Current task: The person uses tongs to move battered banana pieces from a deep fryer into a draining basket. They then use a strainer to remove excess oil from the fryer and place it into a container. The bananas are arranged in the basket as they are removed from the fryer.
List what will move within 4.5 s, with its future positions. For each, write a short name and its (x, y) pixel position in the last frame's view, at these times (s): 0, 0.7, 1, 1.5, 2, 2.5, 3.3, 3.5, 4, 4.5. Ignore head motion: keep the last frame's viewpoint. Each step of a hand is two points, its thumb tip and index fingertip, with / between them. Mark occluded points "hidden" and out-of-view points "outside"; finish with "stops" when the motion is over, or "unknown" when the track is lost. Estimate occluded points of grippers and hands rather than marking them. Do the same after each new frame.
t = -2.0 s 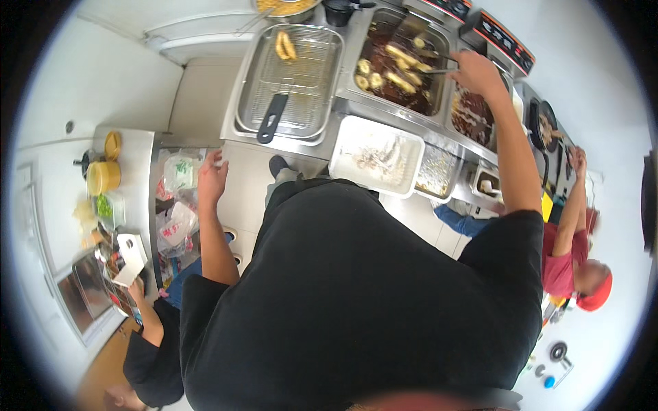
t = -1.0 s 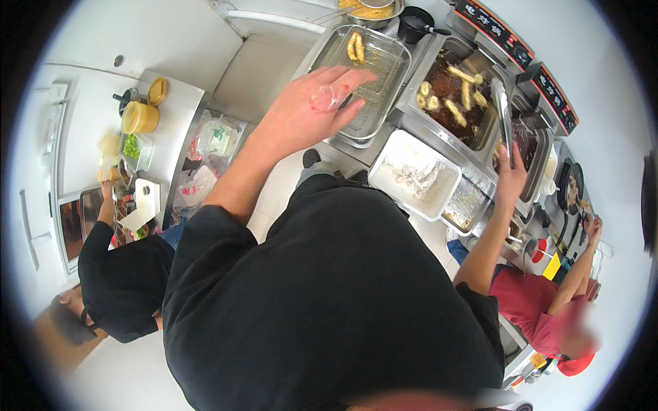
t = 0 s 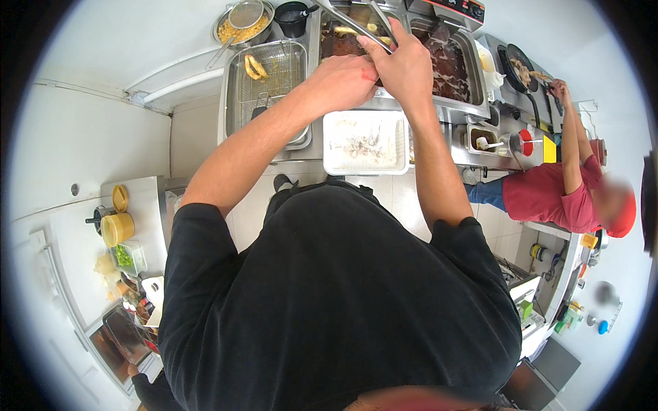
metal tongs: (360, 23) (381, 31) (387, 64) (380, 42) (363, 41) (357, 33) (385, 59) (381, 69) (373, 50) (361, 49)
left hand: (367, 86)/(367, 82) (307, 99)/(303, 78) (268, 128)/(259, 111) (269, 132)/(261, 117) (270, 135)/(261, 121) (271, 131)/(262, 118) (266, 123)/(259, 109) (267, 120)/(261, 107) (264, 124)/(257, 111) (262, 129)/(253, 116)
right hand: (361, 40)/(391, 21) (395, 50)/(413, 36) (400, 74)/(407, 59) (390, 49)/(401, 36) (371, 48)/(385, 40) (366, 35)/(374, 28) (397, 60)/(411, 52) (391, 73)/(405, 64) (386, 59)/(383, 43) (375, 49)/(370, 34)

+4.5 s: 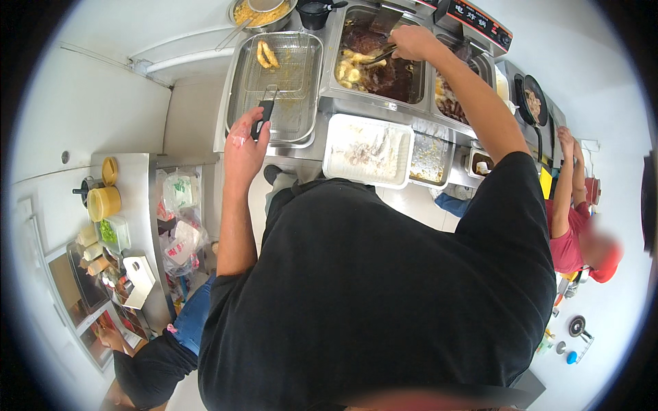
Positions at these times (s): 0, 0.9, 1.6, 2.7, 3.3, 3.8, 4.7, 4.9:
metal tongs: (380, 54) (377, 68) (388, 64) (389, 65) (371, 46) (378, 57) (371, 44) (377, 39)
long battered banana piece: hidden hidden hidden hidden hidden (356, 47) (355, 32) (361, 31)
right hand: (395, 58)/(393, 41) (391, 71)/(403, 59) (399, 70)/(407, 57) (399, 70)/(408, 58) (377, 51)/(398, 51) (391, 67)/(398, 54) (382, 50)/(393, 48) (387, 48)/(396, 41)

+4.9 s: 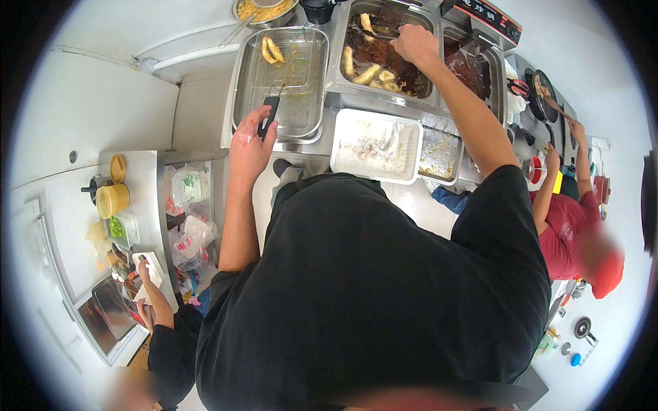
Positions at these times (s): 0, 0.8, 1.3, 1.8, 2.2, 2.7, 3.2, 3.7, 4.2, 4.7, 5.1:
metal tongs: (383, 33) (344, 29) (288, 69) (396, 61) (375, 72) (378, 68) (388, 35) (290, 65) (376, 17) (425, 43) (420, 46)
long battered banana piece: (367, 25) (313, 19) (281, 78) stops
bunch of long battered banana pieces: hidden hidden hidden (357, 70) (357, 70) (361, 69) (369, 34) (284, 68) (287, 64) stops
right hand: (394, 41)/(403, 34) (359, 41)/(367, 29) (301, 63)/(304, 54) (402, 61)/(422, 55) (390, 78)/(407, 70) (388, 72)/(400, 62) (401, 40)/(411, 27) (300, 54)/(298, 46) (404, 14)/(415, 9) (436, 50)/(444, 41) (433, 49)/(440, 42)

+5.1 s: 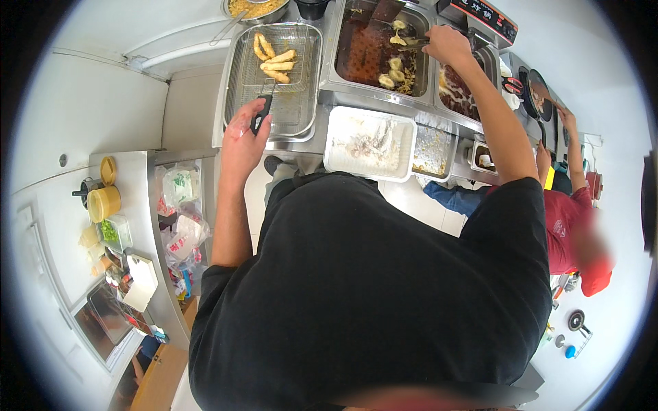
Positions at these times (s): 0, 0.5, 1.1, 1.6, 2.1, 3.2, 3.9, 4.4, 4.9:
metal tongs: (415, 43) (398, 42) (408, 35) (412, 60) (418, 37) (409, 64) (401, 72) (367, 72) (379, 62)
right hand: (429, 46)/(435, 40) (413, 52)/(420, 42) (421, 35)/(423, 29) (424, 63)/(441, 58) (426, 34)/(431, 29) (413, 71)/(429, 65) (413, 78)/(424, 67) (377, 79)/(388, 68) (392, 76)/(400, 63)

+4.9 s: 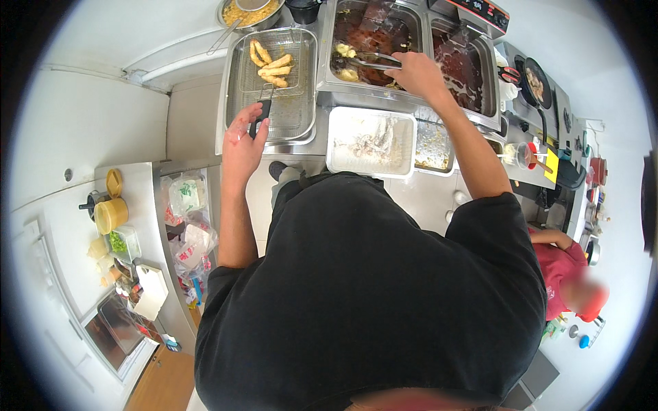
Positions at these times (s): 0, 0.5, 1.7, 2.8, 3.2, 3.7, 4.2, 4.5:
metal tongs: (374, 61) (380, 64) (413, 35) (378, 41) (389, 41) (323, 39) (369, 30) (383, 62)
small battered banana slice: hidden (345, 40) (345, 40) (347, 36) (357, 36) (288, 40) (259, 89) (259, 89)
left hand: (266, 121)/(259, 106) (264, 125)/(257, 109) (240, 122)/(230, 108) (257, 126)/(247, 112) (260, 124)/(251, 110) (256, 128)/(246, 114) (249, 133)/(239, 117) (251, 121)/(243, 106)
right hand: (387, 73)/(395, 60) (390, 74)/(396, 56) (426, 49)/(441, 41) (391, 50)/(392, 37) (401, 52)/(404, 37) (345, 48)/(339, 32) (387, 37)/(386, 17) (394, 68)/(403, 58)

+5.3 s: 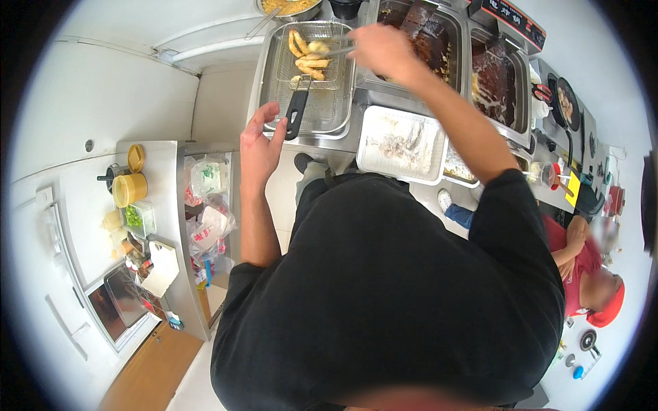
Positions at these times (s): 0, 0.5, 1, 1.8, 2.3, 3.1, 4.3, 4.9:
metal tongs: (337, 45) (409, 43) (402, 58) (313, 48) (433, 71) (431, 83) (389, 23) (411, 66)
round battered banana slice: (318, 47) (306, 77) stops
round battered banana slice: (378, 59) (378, 59) (383, 54) (296, 74) stops
round battered banana slice: hidden (417, 85) (417, 85) (417, 85) (417, 85) (410, 80) (294, 66) (294, 66)
round battered banana slice: hidden (401, 80) (401, 80) (401, 80) (401, 80) (401, 80) (401, 80) (389, 68)
left hand: (283, 120)/(276, 105) (272, 127)/(265, 113) (279, 117)/(273, 102) (273, 128)/(264, 113) (286, 116)/(280, 100) (290, 116)/(285, 100) (277, 129)/(270, 114) (292, 117)/(285, 99)
right hand: (354, 57)/(356, 41) (422, 47)/(436, 39) (418, 67)/(421, 55) (326, 53)/(328, 45) (448, 75)/(447, 59) (445, 89)/(445, 75) (408, 31)/(411, 14) (427, 76)/(434, 66)

